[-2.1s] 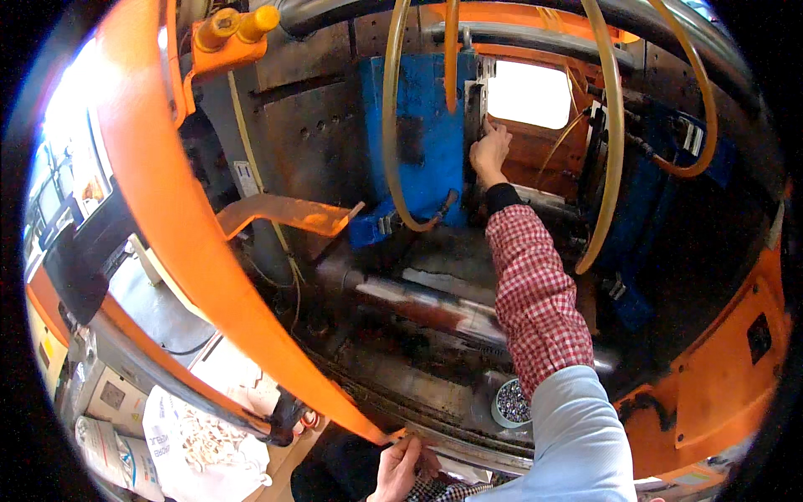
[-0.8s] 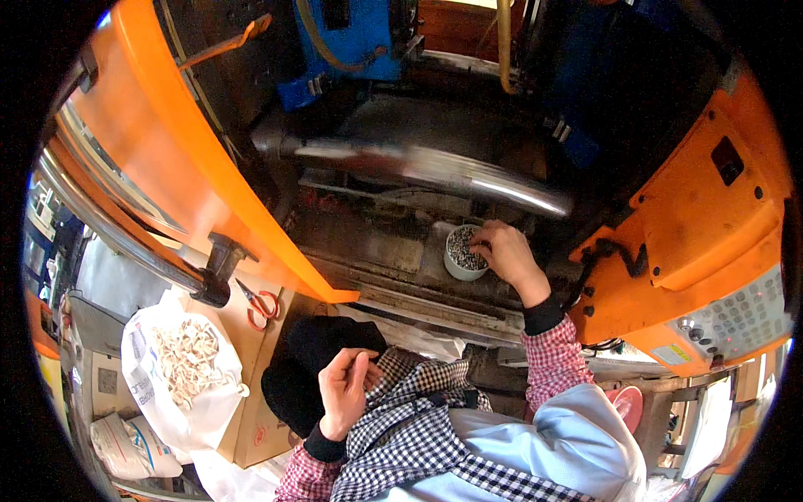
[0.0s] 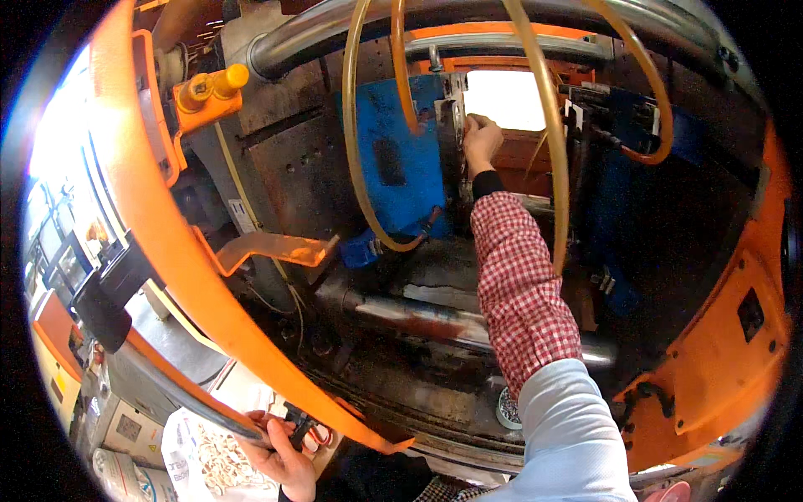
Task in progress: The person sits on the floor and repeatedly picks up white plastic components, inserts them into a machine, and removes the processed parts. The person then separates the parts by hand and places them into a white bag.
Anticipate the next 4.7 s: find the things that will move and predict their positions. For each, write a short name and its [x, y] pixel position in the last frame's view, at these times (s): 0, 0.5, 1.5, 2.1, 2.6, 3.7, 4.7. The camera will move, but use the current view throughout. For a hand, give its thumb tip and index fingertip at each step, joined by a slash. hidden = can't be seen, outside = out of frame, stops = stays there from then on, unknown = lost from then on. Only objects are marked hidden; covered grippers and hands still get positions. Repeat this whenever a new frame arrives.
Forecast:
orange sliding machine door with window and handle: [144, 238] [129, 269] [192, 150] [451, 258] [336, 398] stops
white plastic molding runner: hidden hidden hidden hidden hidden [253, 478] outside
left hand: [269, 422]/[248, 406] [264, 430]/[251, 415] [300, 420]/[297, 404] [570, 501]/[571, 495] [686, 497]/[679, 475] [263, 483]/[263, 483] outside
right hand: [469, 116]/[472, 116] [456, 119]/[458, 116] outside outside outside outside outside

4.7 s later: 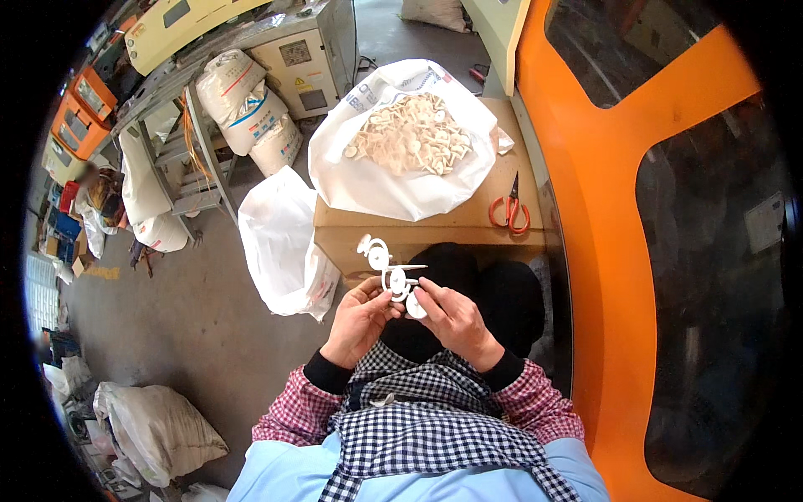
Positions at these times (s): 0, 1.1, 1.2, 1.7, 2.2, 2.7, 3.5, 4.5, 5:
white plastic molding runner: [391, 272] [375, 265] [377, 267] [372, 267] [384, 257] [395, 269] [405, 328] [375, 278] [379, 288]
white plastic disc with stem: [417, 305] [387, 285] [391, 289] [392, 298] [414, 189] hidden hidden hidden hidden
white plastic disc with stem: [376, 255] [352, 220] [359, 219] [344, 236] [387, 228] [412, 230] [410, 275] hidden hidden
white plastic disc with stem: [397, 281] [367, 247] [370, 247] [363, 266] [386, 258] [402, 262] [405, 314] [389, 298] [399, 312]
left hand: [386, 289]/[394, 279] [377, 277]/[383, 282] [377, 278]/[383, 283] [364, 282]/[368, 281] [369, 270]/[372, 260] [378, 277]/[376, 267] [388, 319]/[393, 307] [383, 289]/[388, 290] [379, 290]/[383, 288]
right hand: [421, 311]/[416, 289] [394, 290]/[388, 271] [394, 293]/[388, 273] [397, 289]/[392, 288] [409, 182]/[418, 198] [413, 236]/[412, 233] [405, 255]/[408, 278] [399, 298]/[395, 280] [403, 299]/[399, 302]

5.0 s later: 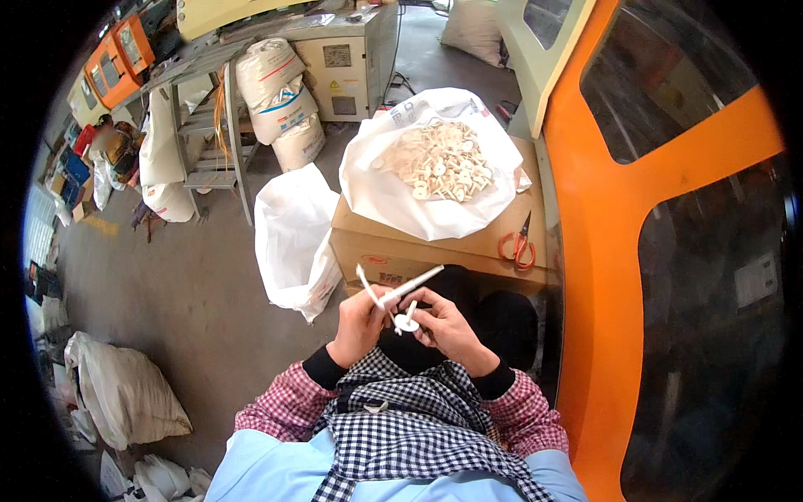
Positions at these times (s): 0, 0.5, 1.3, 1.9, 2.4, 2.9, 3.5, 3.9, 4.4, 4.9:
orange sliding machine door with window and handle: [665, 295] [665, 295] [665, 295] [665, 295] [746, 429] [776, 291] [762, 138] [727, 104] [687, 186] [687, 186]
white plastic molding runner: [390, 295] [403, 337] hidden hidden hidden hidden hidden hidden hidden hidden
white plastic disc with stem: [405, 321] [430, 251] hidden hidden hidden hidden hidden hidden hidden hidden
left hand: [390, 296]/[394, 296] [391, 331]/[395, 310] [367, 243]/[358, 219] outside outside [642, 458]/[655, 446] [662, 294]/[671, 271] [640, 229]/[648, 197] [607, 324]/[624, 299] [581, 412]/[589, 411]
right hand: [412, 310]/[407, 311] [442, 235]/[434, 253] [482, 279]/[471, 271] [585, 477]/[606, 431] [501, 442]/[520, 421] unknown

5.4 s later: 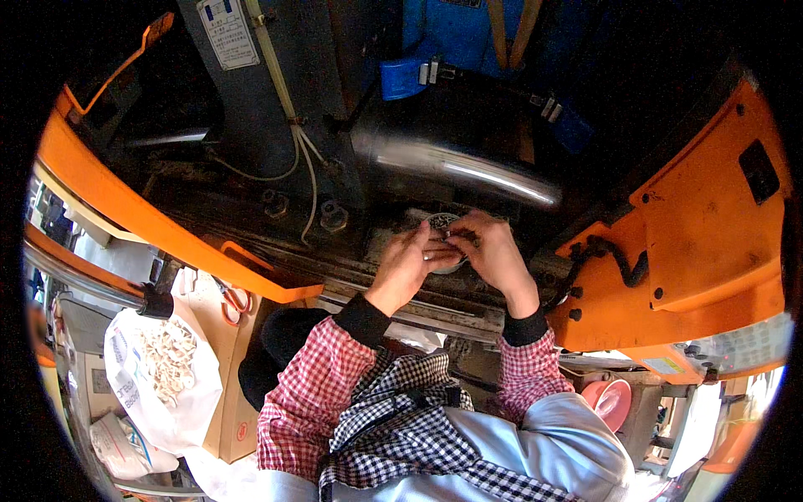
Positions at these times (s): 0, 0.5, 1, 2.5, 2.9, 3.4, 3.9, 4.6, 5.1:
white plastic runner with molded discs: hidden hidden hidden outside [383, 50] [195, 375] [202, 377] stops
left hand: [424, 223]/[441, 232] [406, 228]/[425, 228] [365, 255]/[378, 243] [315, 353]/[321, 351] [302, 356]/[318, 363] [246, 397]/[263, 396] [317, 286]/[333, 300] [334, 259]/[349, 246] [336, 252]/[353, 242]
right hand: [457, 241]/[454, 227] [464, 236]/[457, 223] [433, 258]/[427, 228] outside [438, 72]/[434, 67] [213, 389]/[207, 377] [339, 299]/[335, 289] [395, 10]/[401, 13] [390, 6]/[396, 9]

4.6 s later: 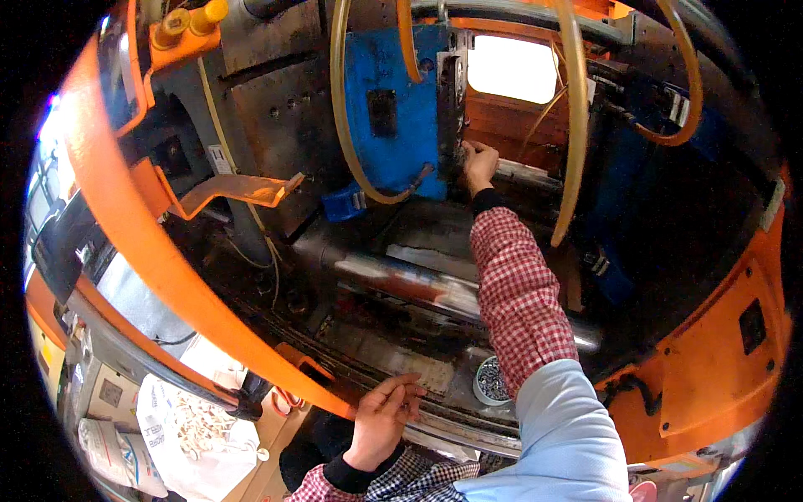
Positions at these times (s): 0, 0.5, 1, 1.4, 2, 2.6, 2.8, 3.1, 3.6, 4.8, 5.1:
left hand: [403, 387]/[417, 377] [405, 381]/[419, 373] [397, 373]/[413, 379] [387, 342]/[406, 349] [378, 330]/[400, 341] [394, 331]/[406, 339] [393, 323]/[407, 329] [396, 321]/[407, 322] [406, 353]/[420, 344] [381, 326]/[398, 339] [384, 317]/[403, 330]
right hand: [465, 143]/[470, 146] [461, 140]/[466, 142] [463, 153]/[463, 142] [402, 306]/[399, 295] [401, 341]/[396, 332] [411, 338]/[405, 327] [412, 329]/[405, 319] [414, 329]/[407, 319] [465, 134]/[469, 135] [423, 246]/[421, 241] [405, 327]/[400, 316]

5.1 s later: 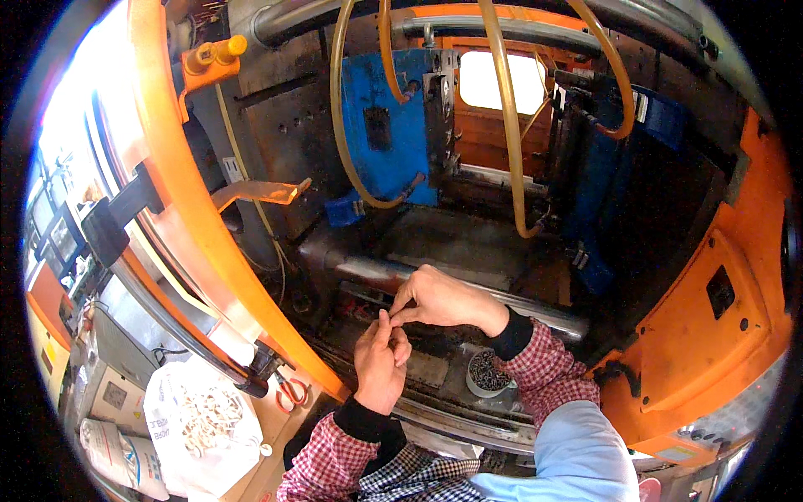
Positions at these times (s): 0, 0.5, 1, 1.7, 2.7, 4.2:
left hand: [379, 311]/[396, 323] [406, 348]/[412, 330] [397, 355]/[405, 339] [371, 336]/[388, 342] [299, 411]/[258, 378] [224, 366]/[215, 356]
right hand: [398, 319]/[394, 310] [456, 125]/[460, 125] [448, 116]/[450, 113] [383, 292]/[380, 283] [451, 148]/[455, 146] [449, 114]/[443, 94]

